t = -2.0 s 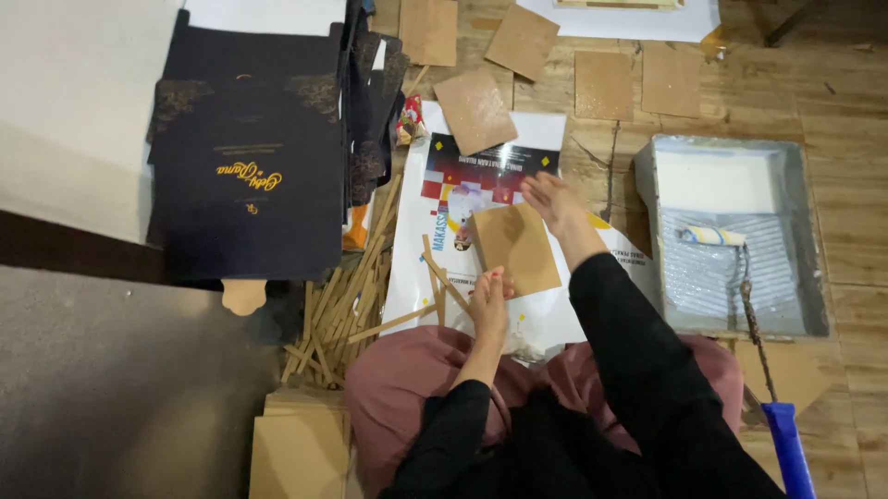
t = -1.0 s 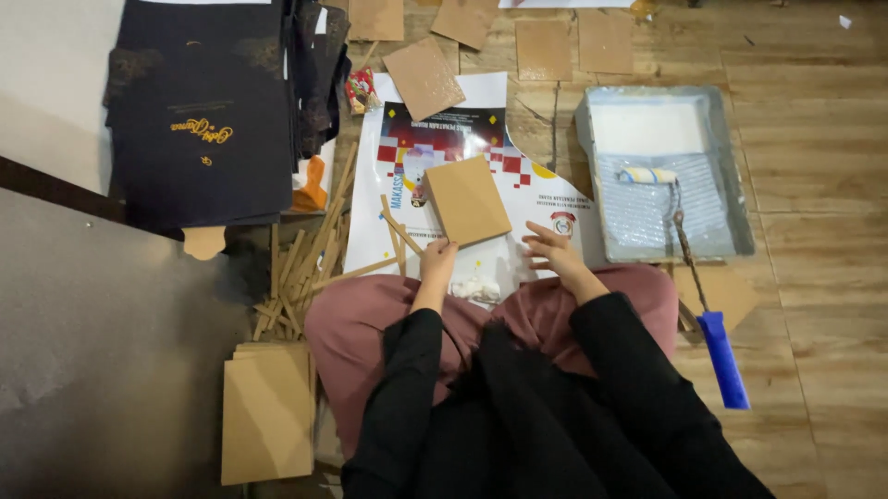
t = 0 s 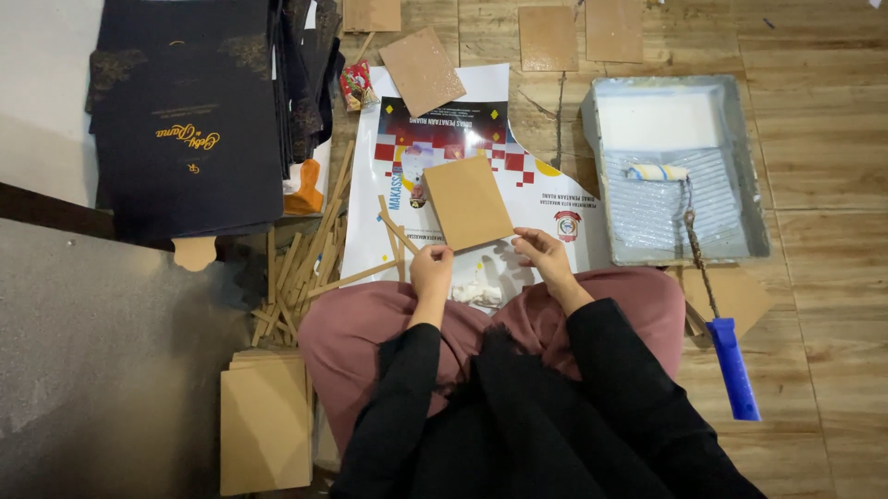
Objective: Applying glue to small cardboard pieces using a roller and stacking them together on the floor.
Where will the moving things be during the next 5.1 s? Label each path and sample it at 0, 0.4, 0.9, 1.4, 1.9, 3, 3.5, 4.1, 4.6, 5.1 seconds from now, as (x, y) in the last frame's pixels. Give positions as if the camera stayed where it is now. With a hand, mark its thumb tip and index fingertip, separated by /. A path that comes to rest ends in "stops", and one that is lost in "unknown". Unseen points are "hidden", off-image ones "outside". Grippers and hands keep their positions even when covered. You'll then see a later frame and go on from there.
thick stack of cardboard pieces: (265, 427) (265, 427) (265, 427) (265, 427) (265, 427) (286, 411) (292, 387) (298, 397) (294, 403) (298, 379)
left hand: (450, 251)/(446, 250) (455, 252)/(453, 253) (451, 256)/(451, 254) (450, 252)/(448, 252) (452, 252)/(448, 250) (231, 405)/(233, 416) (213, 389)/(239, 399) (232, 388)/(242, 407) (225, 395)/(235, 430) (272, 399)/(179, 385)
right hand: (515, 241)/(518, 229) (521, 234)/(521, 227) (519, 234)/(519, 230) (521, 234)/(519, 228) (519, 240)/(516, 227) (468, 251)/(459, 250) (288, 454)/(323, 426) (282, 437)/(304, 414) (278, 452)/(297, 428) (355, 434)/(329, 362)

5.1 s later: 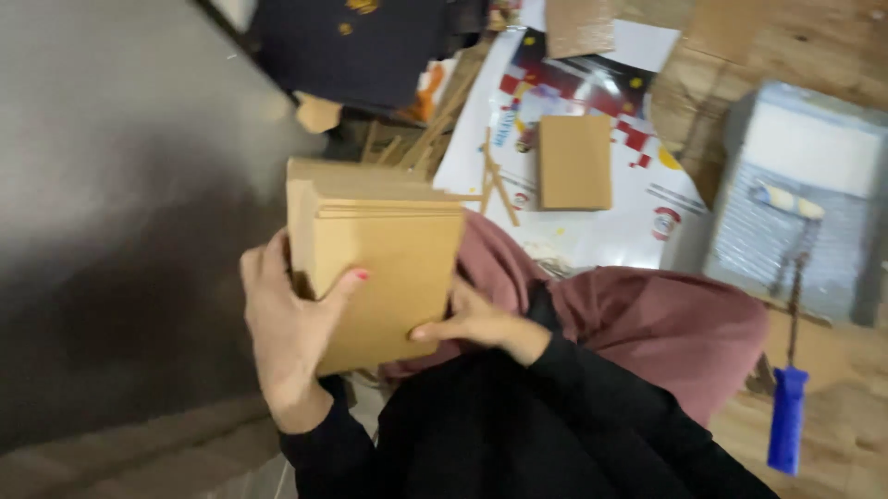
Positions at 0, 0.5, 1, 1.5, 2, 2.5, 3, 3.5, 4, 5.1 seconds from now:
thick stack of cardboard pieces: (377, 270) (628, 231) (612, 245) (601, 247) (596, 246) (616, 235) (593, 239) (608, 198) (597, 121) (600, 133)
left hand: (369, 275)/(287, 232) (602, 269)/(585, 183) (571, 267)/(587, 201) (548, 261)/(569, 205) (538, 259)/(550, 211) (550, 302)/(532, 280) (546, 303)/(530, 286) (559, 265)/(532, 264) (536, 124)/(521, 137) (583, 106)/(556, 132)
right hand: (416, 338)/(408, 266) (614, 268)/(625, 246) (606, 276)/(640, 218) (601, 281)/(625, 219) (597, 285)/(624, 222) (621, 274)/(646, 209) (605, 276)/(619, 213) (615, 219)/(649, 174) (628, 113)/(626, 126) (619, 131)/(622, 146)

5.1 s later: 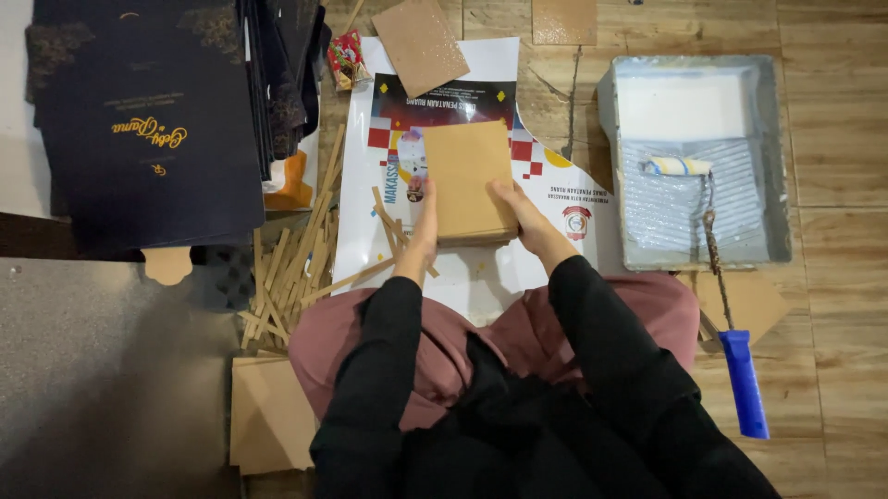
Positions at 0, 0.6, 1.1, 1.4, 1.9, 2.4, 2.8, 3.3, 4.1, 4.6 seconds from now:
thinner stack of cardboard pieces: (271, 414) (271, 414) (271, 414) (271, 414) (271, 414) (271, 414) (271, 414) (276, 392) (295, 380) (288, 388)
left hand: (437, 164)/(432, 181) (397, 149)/(438, 148) (403, 155)/(427, 160) (434, 170)/(438, 178) (439, 175)/(441, 183) (453, 203)/(440, 204) (440, 280)/(400, 246) (307, 399)/(233, 401) (267, 391)/(255, 412) (257, 400)/(256, 425)
right hand: (485, 173)/(501, 172) (477, 134)/(486, 146) (483, 126)/(488, 154) (505, 153)/(503, 175) (504, 167)/(503, 175) (512, 195)/(511, 184) (536, 256)/(537, 238) (375, 428)/(351, 425) (339, 376)/(339, 390) (287, 407)/(339, 382)

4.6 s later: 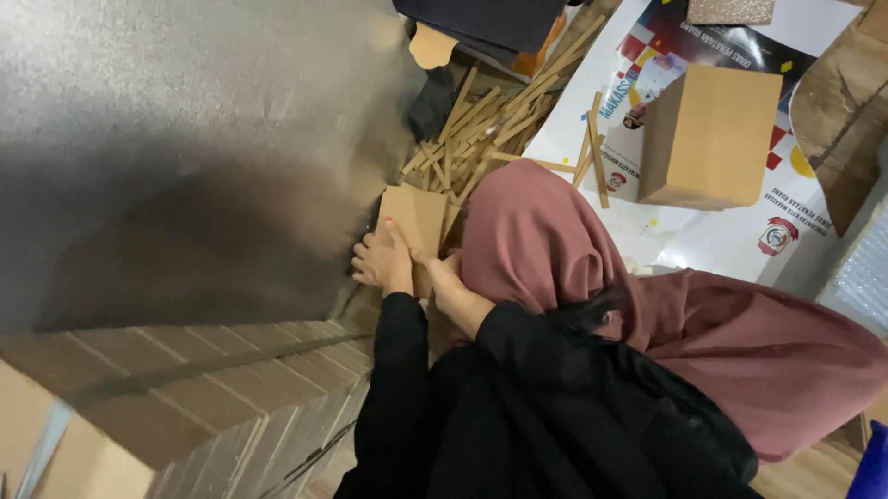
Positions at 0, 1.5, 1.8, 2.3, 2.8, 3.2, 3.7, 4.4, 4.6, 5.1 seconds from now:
thinner stack of cardboard pieces: (415, 229) (406, 294) (412, 297) (413, 294) (540, 245) (721, 254) (691, 256) (683, 249) (725, 257) (691, 263)
long thin cardboard strip: hidden (396, 161) (410, 165) (381, 183) (496, 163) (719, 224) (678, 225) (437, 169) (412, 206) hidden
left hand: (391, 221)/(374, 242) (381, 442)/(327, 405) (348, 432)/(309, 367) (384, 349)/(330, 304) (503, 259)/(451, 219) (705, 285)/(711, 220) (695, 277)/(692, 221) (479, 142)/(444, 122) (427, 206)/(404, 187) (514, 191)/(485, 147)
right hand: (413, 241)/(450, 252) (418, 311)/(439, 289) (422, 315)/(443, 288) (435, 322)/(445, 269) (625, 322)/(635, 238) (705, 284)/(746, 239) (658, 279)/(695, 242) (693, 278)/(717, 240) (699, 273)/(719, 230) (652, 267)/(659, 235)

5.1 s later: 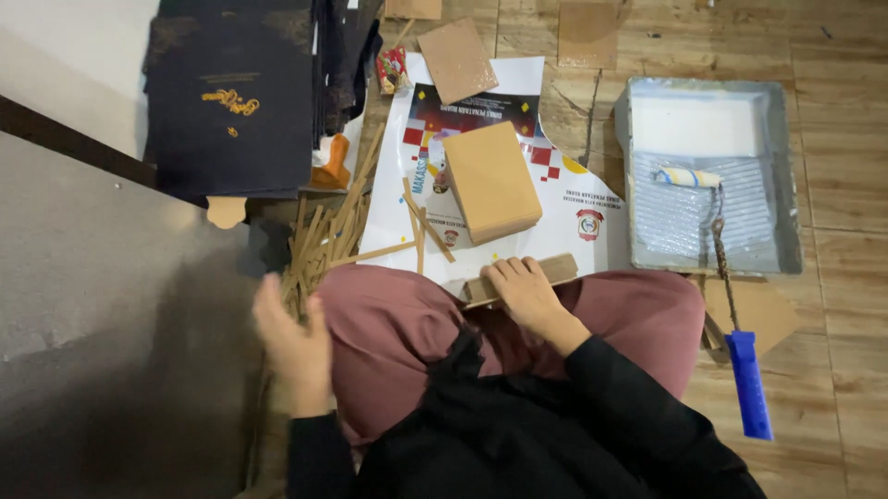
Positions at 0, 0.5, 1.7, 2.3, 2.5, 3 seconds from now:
thinner stack of cardboard pieces: (520, 280) (513, 267) (516, 252) (481, 165) stops
left hand: (322, 299)/(275, 278) (505, 291)/(459, 222) (496, 252)/(470, 227) (471, 170)/(441, 160) (482, 174)/(445, 153) (428, 41)/(394, 1)
right hand: (498, 297)/(487, 269) (519, 290)/(528, 252) (536, 262)/(552, 224) (508, 159)/(516, 149) (522, 160)/(528, 154) (522, 165)/(516, 133)

